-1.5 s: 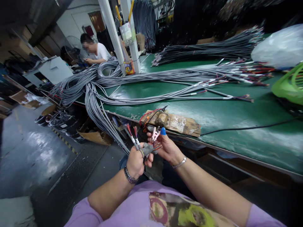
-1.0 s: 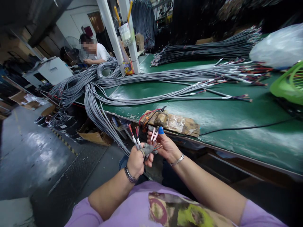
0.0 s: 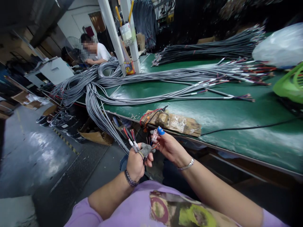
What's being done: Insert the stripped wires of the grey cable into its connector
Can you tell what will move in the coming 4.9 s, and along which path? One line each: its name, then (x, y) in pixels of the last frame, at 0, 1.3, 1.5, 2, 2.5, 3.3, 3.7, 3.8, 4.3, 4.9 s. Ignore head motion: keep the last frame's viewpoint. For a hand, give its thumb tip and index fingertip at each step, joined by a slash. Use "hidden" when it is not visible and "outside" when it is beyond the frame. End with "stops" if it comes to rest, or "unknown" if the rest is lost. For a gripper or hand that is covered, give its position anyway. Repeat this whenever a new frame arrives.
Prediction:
bunch of grey cables with stripped ends: (136, 149) (146, 157) (140, 154) (136, 147) (139, 147) (140, 152) (144, 157) (140, 154) (134, 150) (132, 150)
left hand: (150, 145)/(151, 153) (160, 160)/(156, 168) (155, 154)/(152, 162) (150, 144)/(151, 151) (153, 144)/(152, 152) (154, 151)/(153, 159) (157, 156)/(155, 162) (153, 153)/(153, 161) (148, 148)/(148, 155) (145, 147)/(147, 152)
right hand: (159, 130)/(154, 135) (149, 153)/(151, 156) (157, 143)/(155, 147) (161, 130)/(154, 137) (161, 127)/(153, 134) (156, 147)/(154, 150) (149, 149)/(152, 153) (149, 148)/(153, 151) (152, 148)/(154, 151) (153, 161)/(159, 164)

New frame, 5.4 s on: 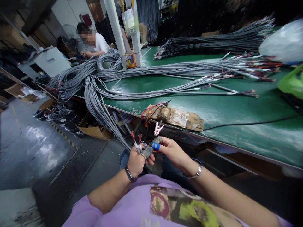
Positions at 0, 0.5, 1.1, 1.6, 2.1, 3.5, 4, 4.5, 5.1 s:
bunch of grey cables with stripped ends: (139, 148) (138, 148) (134, 144) (141, 139) (142, 139) (138, 145) (141, 141) (135, 145) (139, 141)
left hand: (153, 146)/(152, 155) (151, 145)/(151, 153) (149, 142)/(149, 147) (157, 139)/(155, 145) (158, 141)/(156, 147) (154, 141)/(154, 148) (156, 138)/(154, 146) (150, 141)/(150, 147) (153, 136)/(153, 142)
right hand: (152, 145)/(155, 147) (151, 144)/(154, 145) (165, 127)/(160, 134) (167, 122)/(155, 130) (165, 120)/(154, 127) (162, 123)/(156, 127) (161, 124)/(154, 126) (164, 123)/(156, 131) (166, 121)/(156, 129)

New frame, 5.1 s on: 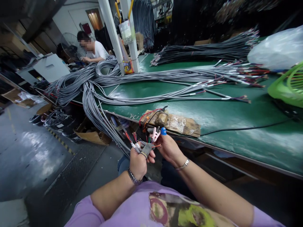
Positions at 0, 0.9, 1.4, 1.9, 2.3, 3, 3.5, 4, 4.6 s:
bunch of grey cables with stripped ends: (137, 148) (140, 155) (138, 151) (140, 156) (136, 153) (133, 154) (134, 154) (135, 153) (142, 156)
left hand: (151, 143)/(151, 148) (153, 153)/(153, 161) (152, 149)/(150, 157) (154, 156)/(154, 164) (151, 151)/(151, 157) (148, 151)/(149, 155) (149, 151)/(149, 157) (149, 152)/(149, 158) (156, 160)/(153, 166)
right hand: (163, 128)/(153, 135) (154, 148)/(154, 151) (158, 151)/(155, 150) (149, 152)/(153, 153) (151, 149)/(154, 152) (153, 144)/(155, 149) (150, 150)/(152, 152) (155, 146)/(154, 147) (149, 153)/(148, 147)

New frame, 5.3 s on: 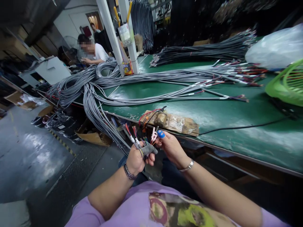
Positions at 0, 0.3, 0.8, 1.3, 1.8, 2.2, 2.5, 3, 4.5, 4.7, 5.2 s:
bunch of grey cables with stripped ends: (137, 144) (138, 144) (139, 147) (136, 145) (138, 144) (136, 149) (136, 147) (138, 147) (136, 148) (136, 149) (135, 153)
right hand: (158, 130)/(156, 138) (162, 127)/(152, 134) (162, 127)/(152, 134) (161, 130)/(157, 137) (161, 127)/(154, 134) (158, 130)/(154, 135) (161, 130)/(156, 137) (159, 125)/(154, 132) (164, 128)/(155, 134) (165, 130)/(157, 135) (167, 137)/(164, 143)

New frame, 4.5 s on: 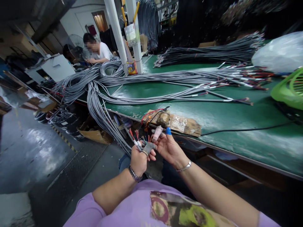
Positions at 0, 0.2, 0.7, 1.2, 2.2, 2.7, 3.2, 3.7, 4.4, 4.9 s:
bunch of grey cables with stripped ends: (138, 146) (138, 146) (138, 151) (138, 156) (167, 168) (167, 165) (160, 163) (145, 157) (150, 158) (137, 153)
left hand: (153, 142)/(152, 148) (152, 144)/(152, 148) (152, 147)/(152, 152) (151, 153)/(154, 155) (164, 167)/(165, 162) (164, 162)/(163, 158) (163, 164)/(163, 164) (159, 160)/(154, 162) (159, 163)/(156, 165) (148, 150)/(148, 154)
right hand: (166, 127)/(157, 133) (168, 129)/(159, 135) (169, 136)/(166, 142) (159, 151)/(156, 150) unknown

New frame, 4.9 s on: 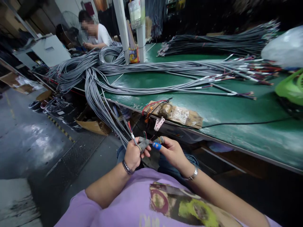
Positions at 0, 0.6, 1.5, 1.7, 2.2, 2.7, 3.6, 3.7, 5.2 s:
bunch of grey cables with stripped ends: (137, 143) (140, 143) (138, 139) (140, 136) (142, 135) (144, 135) (141, 137) stops
left hand: (149, 140)/(147, 144) (154, 144)/(151, 149) (152, 139)/(149, 144) (156, 137)/(153, 142) (157, 135)/(154, 140) (159, 136)/(158, 141) (156, 137)/(153, 144) (156, 136)/(154, 143) (154, 137)/(152, 139)
right hand: (153, 144)/(155, 147) (153, 141)/(152, 140) (166, 126)/(161, 131) (164, 119)/(157, 125) (163, 117)/(157, 123) (163, 116)/(158, 124) (164, 116)/(157, 124) (164, 116)/(157, 124) (165, 119)/(154, 123)

